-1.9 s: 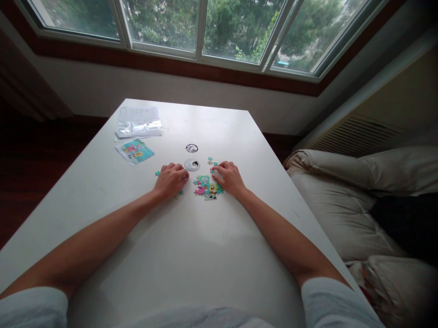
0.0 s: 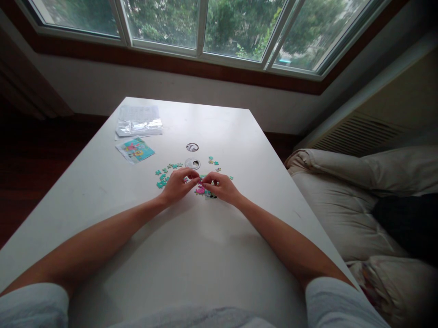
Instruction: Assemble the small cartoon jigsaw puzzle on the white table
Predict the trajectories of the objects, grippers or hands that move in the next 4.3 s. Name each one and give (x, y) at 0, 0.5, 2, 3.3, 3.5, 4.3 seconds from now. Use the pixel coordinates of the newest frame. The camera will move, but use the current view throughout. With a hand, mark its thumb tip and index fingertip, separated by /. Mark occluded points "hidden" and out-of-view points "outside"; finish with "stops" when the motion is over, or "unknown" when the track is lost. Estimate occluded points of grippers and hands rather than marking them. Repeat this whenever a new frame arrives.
left hand: (199, 178)/(199, 180) (198, 182)/(196, 184) (196, 192)/(201, 194) (184, 181)/(187, 178) stops
right hand: (203, 184)/(204, 185) (206, 180)/(205, 182) (226, 170)/(223, 170) (222, 172)/(221, 171) (218, 174)/(216, 174) (209, 187)/(204, 182)

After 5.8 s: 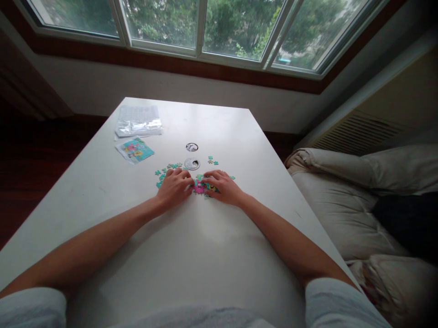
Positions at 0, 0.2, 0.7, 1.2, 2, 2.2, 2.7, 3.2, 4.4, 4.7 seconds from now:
partly assembled cartoon puzzle: (205, 187) (205, 187) (207, 186) (208, 185) (208, 181) (207, 181) (207, 181) (205, 179) stops
pale multicolored puzzle piece: hidden hidden (221, 172) (223, 173) (226, 174) (223, 173) (216, 174) (201, 188) hidden hidden
left hand: (192, 187)/(193, 187) (193, 186)/(194, 187) (193, 188)/(192, 190) (197, 193)/(202, 191) (194, 189)/(201, 187) (194, 189)/(201, 187) (193, 188)/(201, 186) stops
right hand: (205, 191)/(201, 182) (205, 191)/(201, 183) (224, 172)/(222, 171) (221, 175)/(221, 172) (226, 175)/(227, 172) (225, 174)/(224, 172) (216, 174)/(215, 172) (206, 188)/(203, 189) (199, 191)/(198, 188) (199, 191)/(198, 189)

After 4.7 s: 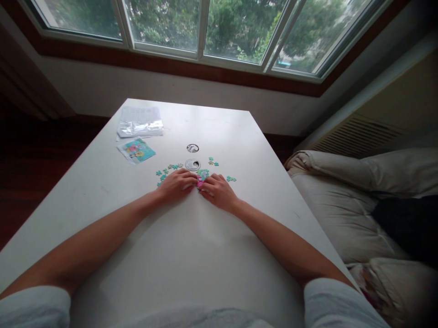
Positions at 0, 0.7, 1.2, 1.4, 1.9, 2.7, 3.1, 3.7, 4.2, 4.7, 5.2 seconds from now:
yellowish green puzzle piece: (211, 163) (213, 167) (215, 171) (215, 171) (214, 171) (223, 172) (223, 172) (211, 180) (202, 188) (201, 189) hidden
right hand: (200, 191)/(199, 189) (216, 171)/(210, 170) (219, 172)/(217, 171) (217, 172)/(216, 170) (223, 170)/(219, 169) (226, 172)/(222, 171) (225, 174)/(223, 172) (212, 181)/(212, 180) (204, 188)/(202, 189) (203, 187)/(202, 188) (203, 191)/(200, 192)

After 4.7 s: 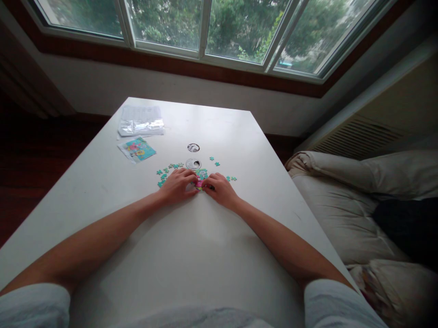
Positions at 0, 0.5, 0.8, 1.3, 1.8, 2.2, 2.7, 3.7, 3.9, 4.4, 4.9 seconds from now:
partly assembled cartoon puzzle: (205, 180) (203, 181) (203, 180) (206, 183) (206, 187) (207, 186) (208, 186) (209, 190) (210, 190) (212, 196) (215, 200)
teal puzzle piece: (229, 179) (229, 179) (229, 179) (229, 179) (229, 179) (227, 178) (227, 178) (220, 182) (219, 182) stops
left hand: (198, 191)/(198, 185) (196, 190)/(199, 184) (195, 189)/(198, 184) (198, 190)/(198, 185) (197, 195)/(198, 190) (198, 193)/(200, 184) (202, 213)/(202, 200) (204, 217)/(207, 202) (204, 217)/(206, 203) (205, 220)/(205, 209) (206, 222)/(208, 213)
right hand: (203, 187)/(203, 188) (203, 191)/(201, 192) (202, 191)/(200, 192) (215, 178)/(212, 180) (231, 180)/(230, 176) (229, 179)/(226, 176) (229, 179)/(227, 176) (222, 185)/(218, 186) (223, 183)/(219, 184) (221, 182)/(219, 179) (221, 181)/(222, 180)

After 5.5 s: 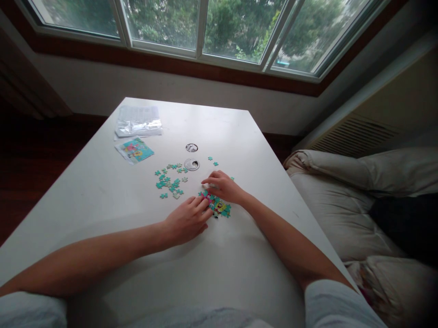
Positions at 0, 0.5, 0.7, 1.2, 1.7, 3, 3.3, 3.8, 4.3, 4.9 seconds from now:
partly assembled cartoon puzzle: (216, 203) (217, 203) (217, 203) (212, 194) (206, 189) (204, 188) stops
teal puzzle piece: (206, 185) (208, 182) (211, 180) (211, 178) (205, 175) (193, 177) (192, 177) (192, 177) hidden hidden
pale pink puzzle piece: (185, 179) (185, 179) (185, 179) (185, 179) (185, 179) (185, 179) (185, 179) (185, 179) (185, 177) (195, 173)
left hand: (205, 224)/(208, 215) (207, 224)/(209, 215) (208, 220)/(211, 213) (205, 212)/(206, 204) (202, 208)/(203, 200) (202, 206)/(203, 198) (202, 205)/(202, 199) (202, 207)/(204, 196) (201, 213)/(194, 218) (189, 177)/(188, 179)
right hand: (208, 189)/(203, 185) (211, 181)/(208, 182) (214, 177)/(212, 180) (214, 179)/(214, 181) (208, 176)/(205, 177) (194, 177)/(191, 176) (193, 178)/(191, 176) (192, 177)/(190, 177) (188, 180)/(185, 177) (195, 175)/(197, 173)

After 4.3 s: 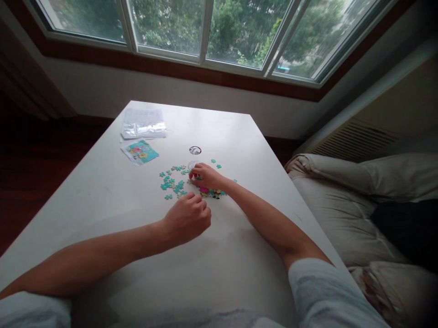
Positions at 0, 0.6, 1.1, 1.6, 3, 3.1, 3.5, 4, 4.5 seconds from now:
pale pink puzzle piece: (190, 179) (200, 175) (202, 181) (202, 190) hidden hidden hidden hidden hidden
light green puzzle piece: (235, 180) (235, 180) (235, 180) (235, 180) (235, 180) (235, 180) (235, 179) (232, 177) (226, 177)
left hand: (208, 214)/(201, 219) (195, 179)/(195, 181) (200, 183)/(199, 181) (198, 193)/(198, 194) (199, 195)/(198, 196) (198, 195)/(197, 197) (206, 202)/(205, 203) (213, 216)/(218, 204) (212, 217)/(217, 206)
right hand: (193, 182)/(191, 179) (201, 177)/(203, 175) (208, 180)/(206, 179) (210, 191)/(209, 191) (222, 177)/(221, 179) (233, 171)/(231, 172) (235, 182)/(233, 180) (233, 179)/(230, 178) (226, 180)/(223, 178)

